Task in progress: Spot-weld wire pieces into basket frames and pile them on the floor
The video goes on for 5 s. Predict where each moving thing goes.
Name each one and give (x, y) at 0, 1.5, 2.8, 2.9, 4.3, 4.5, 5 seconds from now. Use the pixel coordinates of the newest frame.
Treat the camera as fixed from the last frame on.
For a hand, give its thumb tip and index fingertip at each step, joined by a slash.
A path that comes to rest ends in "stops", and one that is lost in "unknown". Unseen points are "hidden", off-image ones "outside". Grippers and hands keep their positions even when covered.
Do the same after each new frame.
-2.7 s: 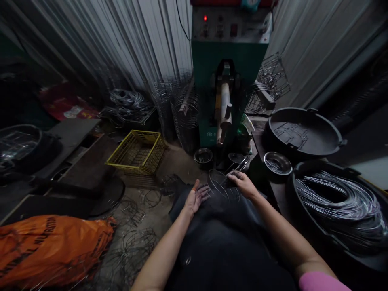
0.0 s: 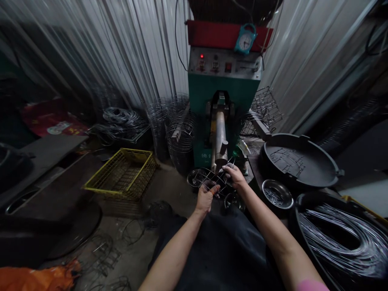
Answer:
wire basket frame with handle: (215, 181) (215, 181) (216, 182) (215, 182) (213, 258) stops
left hand: (220, 185)/(215, 184) (213, 181)/(209, 181) (212, 177)/(210, 178) (211, 177)/(209, 178) (201, 203)/(201, 194) (200, 199)/(202, 194) (204, 201)/(204, 198)
right hand: (223, 167)/(226, 168) (222, 166)/(224, 168) (222, 166)/(223, 167) (222, 166)/(224, 168) (219, 201)/(216, 197) (223, 203)/(219, 198) (221, 200)/(218, 201)

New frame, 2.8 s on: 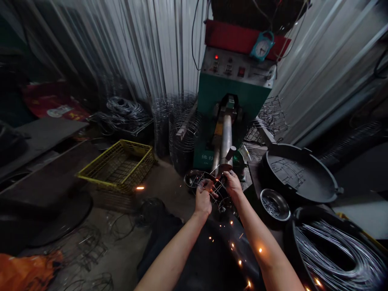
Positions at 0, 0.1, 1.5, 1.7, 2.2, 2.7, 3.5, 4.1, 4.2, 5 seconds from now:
wire basket frame with handle: (216, 186) (215, 185) (208, 266) (207, 268) (204, 265) (209, 250) (215, 230) (214, 232) (214, 230) (214, 227)
left hand: (213, 181)/(210, 181) (212, 180)/(210, 181) (201, 207)/(201, 197) (199, 203)/(201, 197) (203, 204)/(203, 201) (207, 197)/(210, 193) (207, 183)/(212, 182) stops
right hand: (223, 170)/(224, 171) (224, 170)/(225, 172) (219, 207)/(216, 202) (223, 208)/(218, 203) (220, 205)/(216, 206) (222, 197)/(217, 190) (225, 185)/(221, 181) stops

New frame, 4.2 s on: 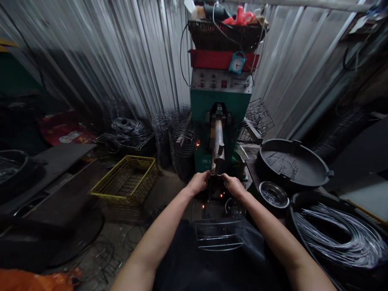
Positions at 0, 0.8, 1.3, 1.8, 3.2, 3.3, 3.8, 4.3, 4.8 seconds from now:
wire basket frame with handle: (218, 221) (218, 218) (216, 219) (212, 225) (204, 233) (201, 233) (208, 238) (202, 234) (208, 233)
left hand: (207, 180)/(212, 178) (208, 178)/(211, 178) (208, 178)/(211, 177) (178, 205)/(185, 207) (196, 243)/(191, 237) (195, 243)/(191, 238) (199, 267)/(197, 264) (198, 250)/(193, 246) (204, 240)/(200, 236)
right hand: (224, 180)/(220, 178) (223, 179)/(221, 178) (224, 178)/(223, 183) (233, 199)/(228, 197) (269, 198)/(270, 197) (270, 198)/(270, 198) (274, 200)/(273, 199) unknown

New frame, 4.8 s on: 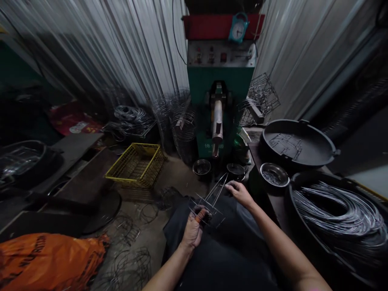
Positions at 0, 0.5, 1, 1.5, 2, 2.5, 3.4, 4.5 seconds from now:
wire basket frame with handle: (209, 206) (204, 212) (203, 213) (215, 203) (217, 203) (214, 205) (212, 187) (208, 177)
short wire piece: (226, 185) (216, 194) (216, 196) (218, 195) (219, 192) (217, 192) (220, 173) (219, 159)
left hand: (204, 211)/(202, 208) (199, 218)/(198, 216) (195, 215)/(189, 209) (217, 201)/(211, 200) (218, 196)/(210, 196) (220, 199)/(210, 196) (220, 179)/(214, 178) (219, 161)/(213, 162)
right hand: (225, 185)/(225, 190) (216, 193)/(218, 199) (217, 195)/(219, 201) (219, 194)/(220, 199) (220, 190)/(220, 196) (219, 191)/(218, 196) (222, 172)/(222, 178) (220, 157)/(220, 162)

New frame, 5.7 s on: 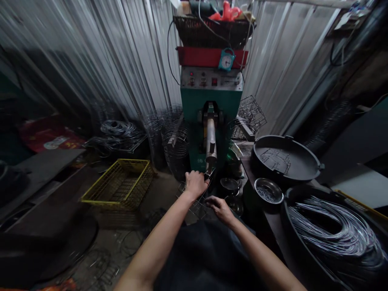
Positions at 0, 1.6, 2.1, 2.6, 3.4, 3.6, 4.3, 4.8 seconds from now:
wire basket frame with handle: (198, 198) (208, 213) (203, 224) (198, 219) (201, 226) (202, 224) (199, 202) (196, 194)
short wire piece: hidden hidden hidden hidden (219, 205) (219, 203) (214, 186) (212, 177)
left hand: (208, 179)/(202, 179) (202, 231)/(200, 225) (202, 230)/(201, 225) (196, 229)/(193, 220) (201, 238)/(197, 234) (201, 235)/(197, 231) (199, 211)/(196, 209) (198, 199)/(194, 197)
right hand: (207, 203)/(203, 202) (259, 188)/(258, 187) (268, 192)/(267, 191) (242, 228)/(242, 228) (221, 205)/(219, 211) (221, 203)/(219, 209) (216, 186)/(215, 191) (213, 177)/(213, 182)

